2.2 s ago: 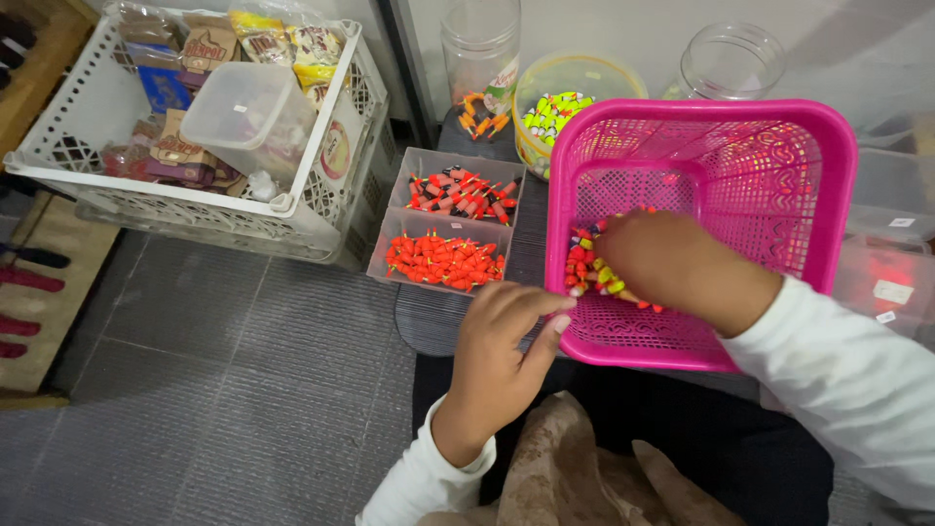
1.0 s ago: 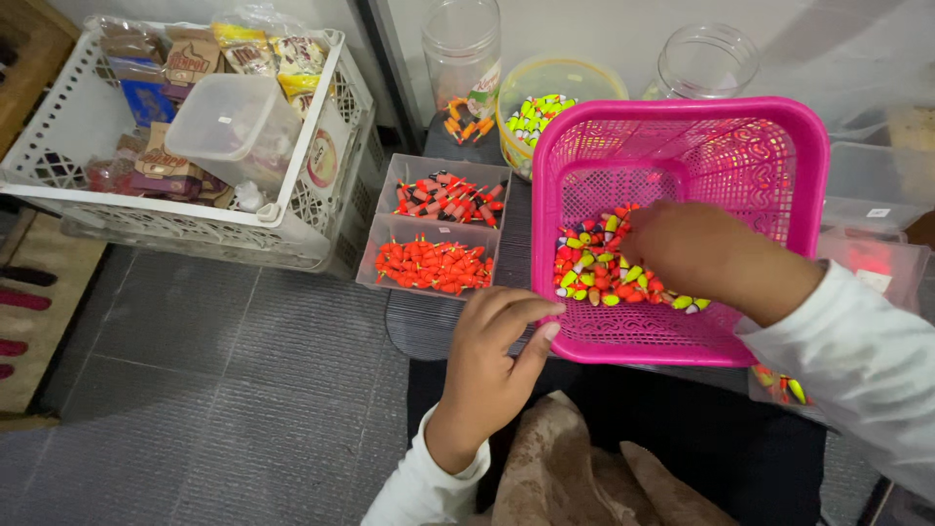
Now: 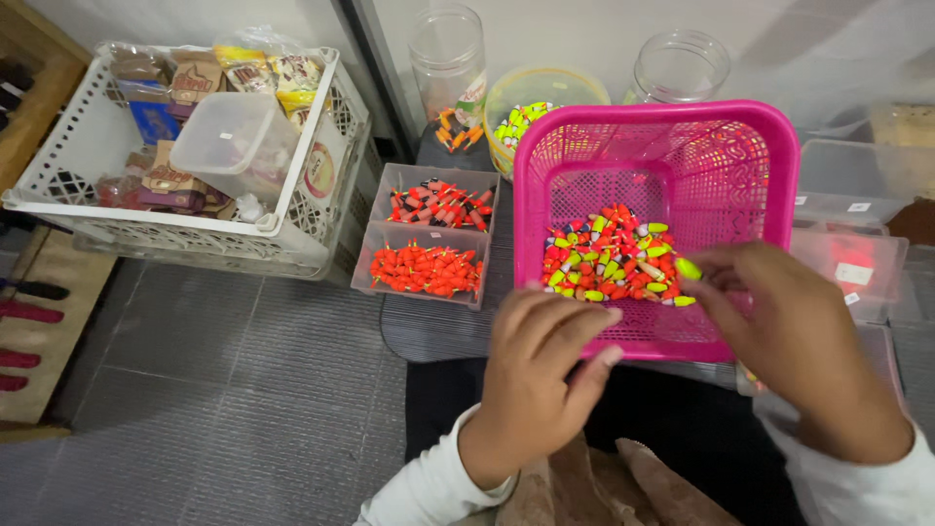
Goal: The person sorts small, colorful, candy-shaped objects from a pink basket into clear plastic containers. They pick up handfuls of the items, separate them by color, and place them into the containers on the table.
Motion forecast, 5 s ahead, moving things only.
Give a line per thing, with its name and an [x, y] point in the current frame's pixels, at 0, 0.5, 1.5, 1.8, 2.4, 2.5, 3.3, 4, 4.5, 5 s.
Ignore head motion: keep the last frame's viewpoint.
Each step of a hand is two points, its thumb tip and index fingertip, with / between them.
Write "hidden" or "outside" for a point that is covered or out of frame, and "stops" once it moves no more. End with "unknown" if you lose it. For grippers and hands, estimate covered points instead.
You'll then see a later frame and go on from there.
small orange float: hidden hidden [635, 361] [545, 327] [417, 279] hidden hidden hidden hidden hidden
small red float: hidden hidden hidden hidden hidden hidden hidden [606, 315] [669, 377] [692, 385]
left hand: [615, 349]/[618, 313] [554, 315]/[547, 285] [636, 371]/[635, 352] [628, 397]/[633, 391] [428, 280]/[429, 270] [420, 277]/[408, 255] [461, 296]/[449, 270] [566, 346]/[563, 295] [687, 391]/[654, 394] [717, 389]/[685, 385]
right hand: [687, 289]/[692, 256] [625, 246]/[613, 242] [666, 373]/[656, 354] [651, 390]/[649, 393] [597, 247]/[617, 261] [589, 232]/[616, 247] [554, 275]/[560, 275] [638, 320]/[632, 309] [691, 379]/[682, 372] [695, 373]/[693, 397]

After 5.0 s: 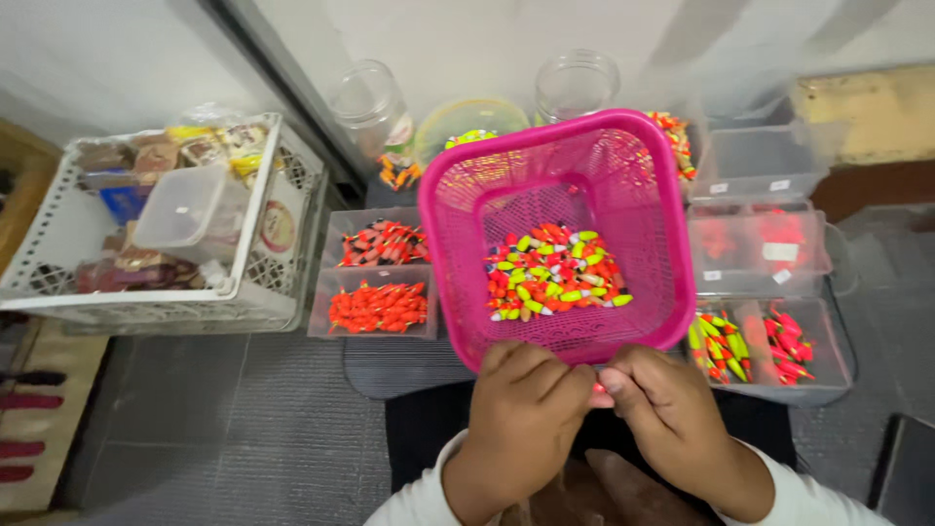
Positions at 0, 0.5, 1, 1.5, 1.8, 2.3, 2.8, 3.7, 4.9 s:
clear plastic box lid with white labels: [757, 248] [757, 248] [754, 250] [773, 310] [772, 324] [782, 296] [730, 247] stops
small red float: [599, 389] [643, 364] [808, 223] [883, 264] [852, 286] [917, 257] [588, 95] hidden hidden
left hand: [608, 392]/[583, 391] [637, 393]/[619, 361] [716, 476]/[746, 447] [713, 450]/[734, 422] [704, 430]/[722, 413] [695, 449]/[722, 426] [680, 457]/[705, 432] [631, 483]/[651, 458] [517, 434]/[515, 409]
right hand: [607, 375]/[614, 399] [668, 367]/[661, 378] [830, 229]/[824, 227] [904, 271]/[891, 276] [877, 295]/[864, 293] [930, 263]/[920, 263] [626, 61]/[626, 49] [495, 280]/[494, 261] [564, 413]/[548, 403]

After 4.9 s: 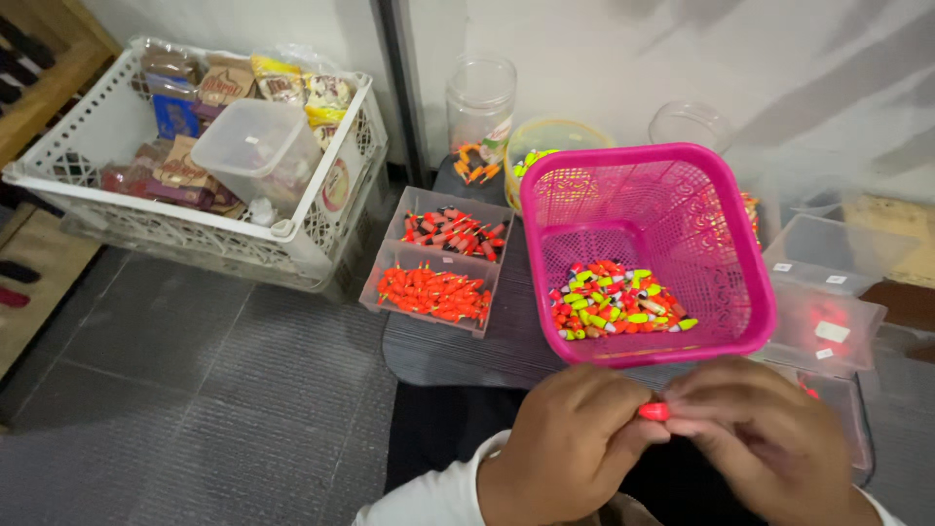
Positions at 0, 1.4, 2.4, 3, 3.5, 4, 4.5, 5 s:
pink plastic basket: [643, 256] [672, 268] [675, 264] [670, 261] [680, 259] [700, 259] [691, 259] [675, 258]
small red float with dark band: hidden hidden hidden hidden [674, 384] [727, 422] hidden hidden
left hand: [667, 429]/[653, 407] [586, 351]/[590, 350] [610, 397]/[613, 394] [595, 397]/[606, 390] [649, 385]/[647, 389] [726, 413]/[719, 420] [680, 377]/[676, 352] [627, 360]/[630, 345]
right hand: [683, 424]/[667, 411] [730, 111]/[725, 131] [617, 292]/[623, 297] [643, 294]/[633, 298] [694, 406]/[688, 382] [726, 425]/[710, 424] [832, 275]/[823, 266] [706, 324]/[674, 321]

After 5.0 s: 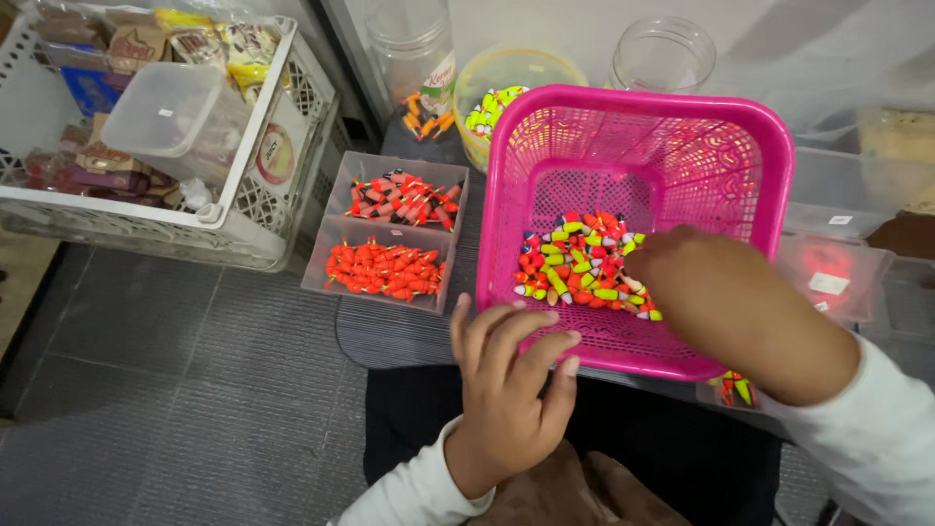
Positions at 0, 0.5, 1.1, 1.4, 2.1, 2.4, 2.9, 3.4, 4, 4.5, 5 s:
small yellow float: hidden hidden hidden hidden hidden hidden [550, 397] [458, 88] hidden hidden hidden
left hand: [569, 359]/[574, 340] [558, 365]/[564, 346] [569, 361]/[577, 339] [570, 365]/[567, 338] [531, 342]/[526, 317] [517, 351]/[500, 316] [538, 411]/[537, 391] [456, 101]/[444, 95] [460, 155]/[459, 147] [485, 301]/[472, 250] [484, 306]/[468, 255]
right hand: [681, 295]/[647, 292] [615, 290]/[603, 287] [637, 262]/[627, 265] [605, 242]/[604, 247] [598, 239]/[575, 239] [575, 246]/[574, 248] [586, 399]/[577, 398] [719, 296]/[713, 279] [645, 224]/[633, 208] [526, 251]/[542, 233] [525, 265]/[532, 263]

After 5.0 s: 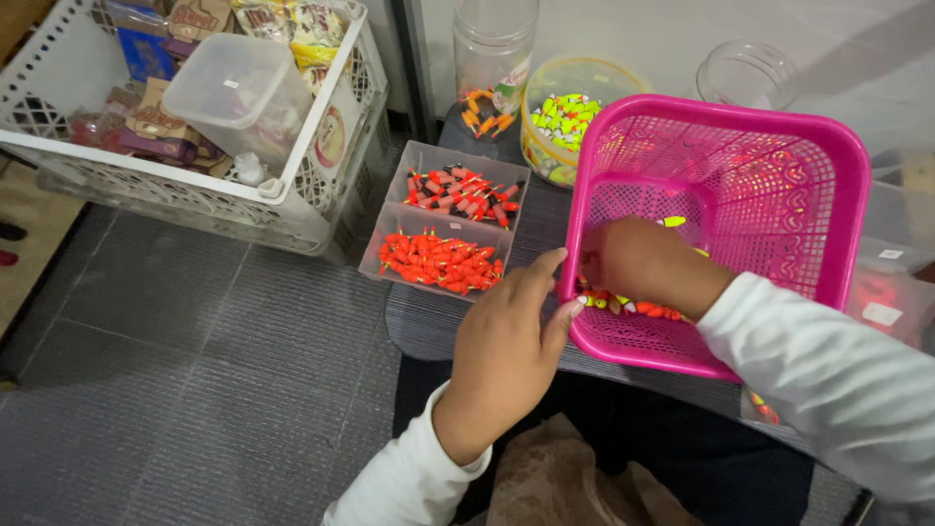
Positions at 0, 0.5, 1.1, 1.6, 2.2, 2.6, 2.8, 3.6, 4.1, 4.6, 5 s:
pink plastic basket: [713, 240] [714, 238] [708, 234] [708, 234] [708, 233] [710, 237] [715, 232] [709, 230] [709, 228] [702, 224] [721, 232]
striped beige float: hidden hidden [661, 278] [771, 349] hidden hidden hidden hidden hidden hidden hidden
striped beige float: hidden hidden hidden hidden hidden hidden hidden hidden hidden [707, 317] [728, 342]
left hand: [577, 303]/[562, 252] [581, 307]/[573, 250] [652, 325]/[635, 265] [771, 354]/[770, 339] [656, 286]/[664, 265] [612, 290]/[619, 273] [609, 293]/[618, 272] [618, 306]/[616, 274] [626, 310]/[621, 275] [694, 332]/[680, 322] [714, 340]/[711, 336]
right hand: [587, 269]/[591, 269] [592, 278]/[587, 262] [687, 288]/[689, 285] [798, 347]/[779, 363] [883, 137]/[871, 142] [693, 255]/[684, 242] [639, 287]/[624, 299] [643, 266]/[626, 250] [620, 290]/[607, 292] [741, 325]/[732, 312] [756, 340]/[742, 341]

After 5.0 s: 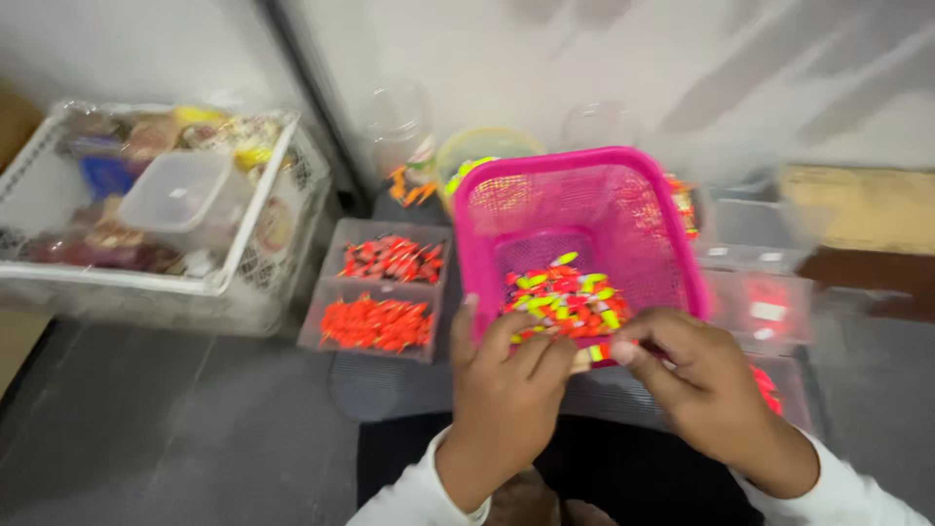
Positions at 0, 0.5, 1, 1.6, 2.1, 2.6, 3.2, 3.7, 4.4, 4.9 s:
pink plastic basket: [580, 260] [580, 250] [580, 260] [582, 264] [578, 255] [572, 256] [581, 252] [574, 259] [564, 253] [557, 256]
striped beige float: [592, 355] [695, 159] hidden hidden hidden hidden hidden hidden hidden hidden
small orange float: hidden hidden hidden hidden [596, 352] [467, 319] hidden hidden hidden hidden
left hand: [570, 356]/[571, 352] [578, 373]/[562, 343] [557, 381]/[561, 364] [562, 395]/[551, 370] [600, 362]/[588, 347] [473, 336]/[477, 314] [579, 422]/[563, 382] [523, 387]/[535, 375] [535, 374]/[541, 363] [543, 376]/[543, 362]
right hand: [618, 349]/[615, 352] [712, 144]/[722, 168] [611, 259]/[604, 251] [593, 288]/[600, 295] [615, 347]/[614, 342] [634, 322]/[630, 295] [627, 356]/[629, 342] [626, 365]/[625, 356] [589, 279]/[584, 285] [588, 295]/[578, 291]

